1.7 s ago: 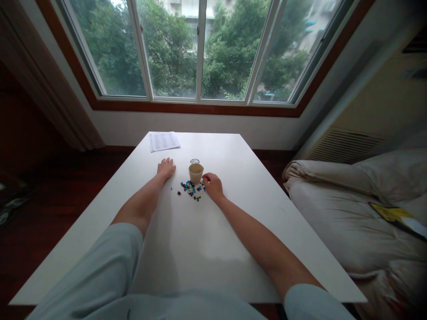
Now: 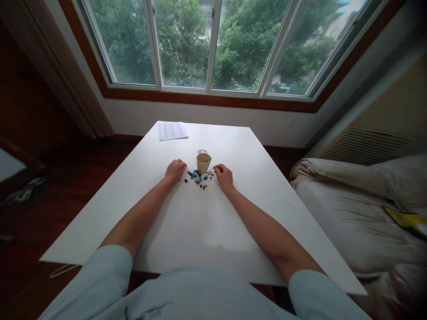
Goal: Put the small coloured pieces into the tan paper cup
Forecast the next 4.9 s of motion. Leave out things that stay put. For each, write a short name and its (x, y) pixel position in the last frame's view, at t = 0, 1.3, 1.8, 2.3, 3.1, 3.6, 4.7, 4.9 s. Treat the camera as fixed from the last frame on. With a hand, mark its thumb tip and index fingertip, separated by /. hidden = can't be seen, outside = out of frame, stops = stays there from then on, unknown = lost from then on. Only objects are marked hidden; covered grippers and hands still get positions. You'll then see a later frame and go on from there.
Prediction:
left hand: (184, 168)/(188, 168) (188, 168)/(189, 168) (192, 163)/(196, 163) (196, 163)/(199, 158) (198, 167)/(201, 156) (189, 165)/(192, 160) (192, 170)/(195, 170) (191, 170)/(195, 170)
right hand: (218, 170)/(215, 170) (217, 170)/(214, 171) (216, 172)/(213, 172) (215, 172)/(212, 173) (215, 173)/(213, 174) (213, 182)/(210, 181) (211, 169)/(209, 169) (213, 168)/(210, 167)

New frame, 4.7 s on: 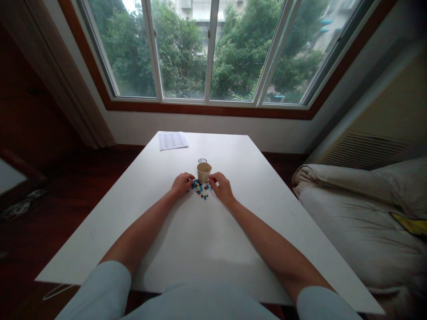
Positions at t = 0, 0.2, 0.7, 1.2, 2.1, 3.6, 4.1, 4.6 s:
left hand: (192, 181)/(195, 180) (192, 181)/(195, 180) (192, 181)/(195, 180) (192, 181)/(195, 180) (199, 195)/(204, 193) (201, 191)/(201, 191) (202, 192)/(202, 192) (202, 188)/(203, 188)
right hand: (212, 180)/(209, 180) (214, 178)/(211, 178) (212, 175)/(209, 170) (217, 176)/(213, 173) (211, 192)/(208, 192) (214, 175)/(209, 171) (216, 173)/(212, 168) (216, 179)/(214, 180)

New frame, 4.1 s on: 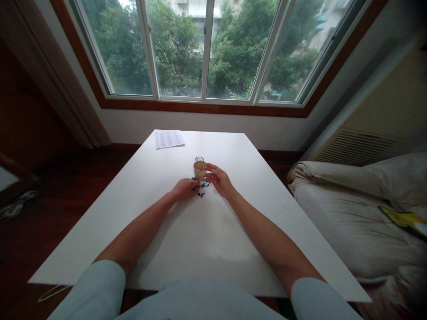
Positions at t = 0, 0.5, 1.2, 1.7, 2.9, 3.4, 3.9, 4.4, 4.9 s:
left hand: (199, 189)/(199, 189) (198, 185)/(199, 186) (198, 185)/(199, 184) (199, 183)/(199, 182) (198, 186)/(200, 186) (197, 188)/(199, 188) (199, 189)/(199, 190) (199, 186)/(201, 186) (201, 179)/(201, 180)
right hand: (212, 170)/(208, 165) (212, 176)/(210, 178) (210, 177)/(208, 178) (209, 179)/(207, 180) (214, 176)/(212, 178) (215, 185)/(215, 186) (215, 190)/(215, 188) (215, 187)/(215, 188) (214, 185)/(216, 185)

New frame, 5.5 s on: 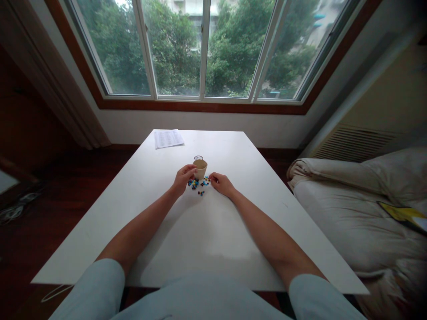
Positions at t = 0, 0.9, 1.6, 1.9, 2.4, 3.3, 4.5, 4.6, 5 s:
left hand: (196, 171)/(196, 168) (192, 171)/(190, 168) (192, 170)/(194, 166) (195, 171)/(197, 163) (191, 170)/(193, 164) (189, 177)/(192, 176) (194, 181)/(197, 180) (194, 181)/(198, 181) (195, 184)/(197, 185)
right hand: (213, 182)/(209, 180) (213, 182)/(209, 181) (212, 181)/(209, 182) (212, 181)/(209, 182) (213, 181)/(210, 181) (216, 168)/(214, 167) (211, 180)/(210, 179) stops

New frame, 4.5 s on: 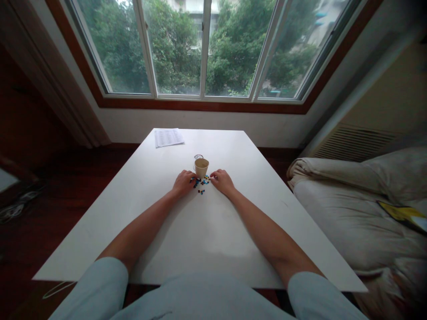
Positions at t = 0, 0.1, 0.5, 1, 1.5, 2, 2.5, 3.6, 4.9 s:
left hand: (194, 180)/(198, 179) (195, 180)/(199, 180) (196, 183)/(198, 184) (195, 186)/(199, 186) (196, 186)/(199, 186) (197, 185)/(198, 187) (197, 184)/(199, 185) (199, 173)/(197, 174) (193, 170)/(195, 166)

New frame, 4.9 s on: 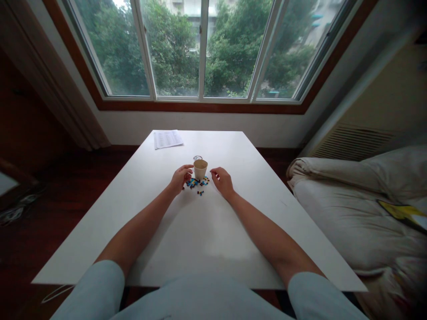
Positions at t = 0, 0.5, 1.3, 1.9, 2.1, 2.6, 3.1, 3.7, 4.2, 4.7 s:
left hand: (191, 171)/(194, 167) (189, 175)/(192, 174) (189, 178)/(192, 175) (191, 179)/(194, 177) (191, 179)/(195, 178) (192, 180)/(194, 179) (190, 180)/(193, 181) (192, 182)/(193, 183) (193, 184)/(196, 183) (196, 185)/(197, 185)
right hand: (214, 174)/(210, 173) (205, 177)/(203, 166) (206, 181)/(202, 176) (210, 179)/(204, 178) (212, 179)/(207, 179) (211, 180)/(208, 179) (214, 179)/(212, 178) (213, 179)/(212, 179) (212, 176)/(211, 176) (213, 174)/(210, 175)

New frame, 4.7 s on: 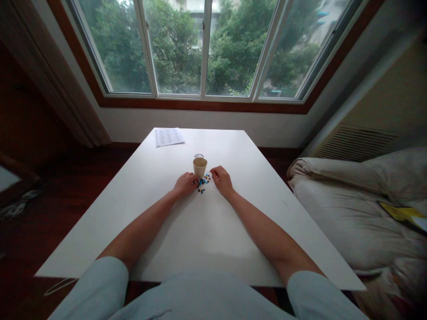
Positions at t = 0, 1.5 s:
left hand: (197, 183)/(199, 184) (193, 175)/(196, 175)

